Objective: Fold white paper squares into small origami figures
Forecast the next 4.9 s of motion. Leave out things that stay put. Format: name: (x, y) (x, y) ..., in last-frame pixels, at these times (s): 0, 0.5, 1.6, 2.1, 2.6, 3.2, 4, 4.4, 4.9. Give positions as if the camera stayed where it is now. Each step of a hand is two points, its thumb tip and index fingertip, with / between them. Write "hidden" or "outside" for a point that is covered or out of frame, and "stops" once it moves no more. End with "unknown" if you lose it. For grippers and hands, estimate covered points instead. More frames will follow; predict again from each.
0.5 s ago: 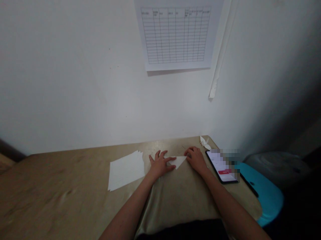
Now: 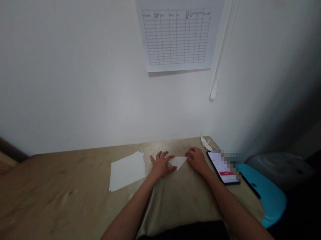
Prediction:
folded white origami paper: (179, 161) (178, 161) (177, 155) (178, 158) stops
left hand: (176, 169)/(174, 157) (175, 168)/(175, 156) (176, 160)/(174, 156) (176, 161)/(173, 156) (177, 161)/(174, 154) (175, 162)/(175, 151) (175, 162)/(175, 152) stops
right hand: (189, 156)/(186, 155) (183, 159)/(181, 157) (180, 160)/(178, 159) (181, 158)/(182, 156) (181, 158)/(180, 152) (183, 157)/(181, 153) (185, 156)/(183, 155) stops

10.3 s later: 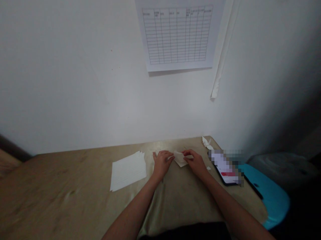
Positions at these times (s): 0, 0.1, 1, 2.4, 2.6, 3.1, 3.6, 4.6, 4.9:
left hand: (173, 157)/(174, 155) (174, 157)/(175, 155) (177, 158)/(175, 152) (173, 160)/(177, 158) (173, 161)/(177, 159) (177, 161)/(178, 160) (178, 165)/(176, 156) (180, 167)/(180, 156) (179, 164)/(179, 155)

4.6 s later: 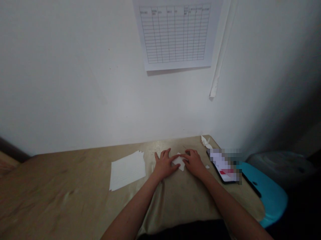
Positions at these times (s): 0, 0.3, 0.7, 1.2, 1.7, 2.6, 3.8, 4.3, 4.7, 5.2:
left hand: (179, 166)/(179, 155) (179, 163)/(178, 154) (179, 163)/(178, 154) (179, 163)/(177, 154) (179, 163)/(177, 154) (182, 165)/(181, 156) (180, 167)/(176, 161) (174, 167)/(172, 165) (174, 165)/(176, 161) (178, 159)/(179, 154)
right hand: (184, 160)/(179, 154) (185, 159)/(179, 153) (185, 160)/(179, 153) (185, 160)/(183, 156) (188, 160)/(190, 161) (184, 159)/(183, 158) (184, 159)/(180, 155) stops

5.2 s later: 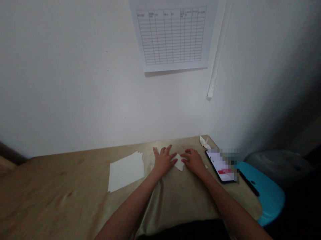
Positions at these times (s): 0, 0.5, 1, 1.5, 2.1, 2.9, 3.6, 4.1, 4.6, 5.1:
left hand: (177, 160)/(178, 154) (177, 161)/(178, 155) (174, 170)/(174, 165) (172, 170)/(172, 162) (165, 163)/(168, 156) (176, 174)/(174, 168) (174, 172)/(174, 172) (175, 175)/(174, 171) (174, 174)/(174, 171) (178, 173)/(175, 170)
right hand: (183, 160)/(181, 155) (183, 160)/(181, 156) (183, 160)/(181, 156) (183, 160)/(182, 158) (184, 163)/(181, 160) stops

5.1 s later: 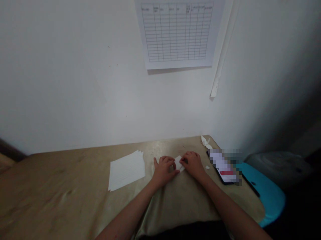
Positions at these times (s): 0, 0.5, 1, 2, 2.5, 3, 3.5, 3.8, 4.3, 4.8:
left hand: (179, 172)/(176, 170) (179, 174)/(176, 170) (178, 173)/(178, 166) (178, 173)/(179, 167) (178, 173)/(179, 167) (179, 172)/(180, 163) (181, 171)/(179, 161) stops
right hand: (181, 161)/(181, 162) (181, 160)/(182, 161) (182, 160)/(182, 161) (183, 160)/(183, 160) (182, 160)/(182, 160) (181, 160)/(181, 158) (181, 168)/(182, 158) (180, 167)/(182, 158) (184, 159)/(184, 158) (184, 157)/(184, 158)

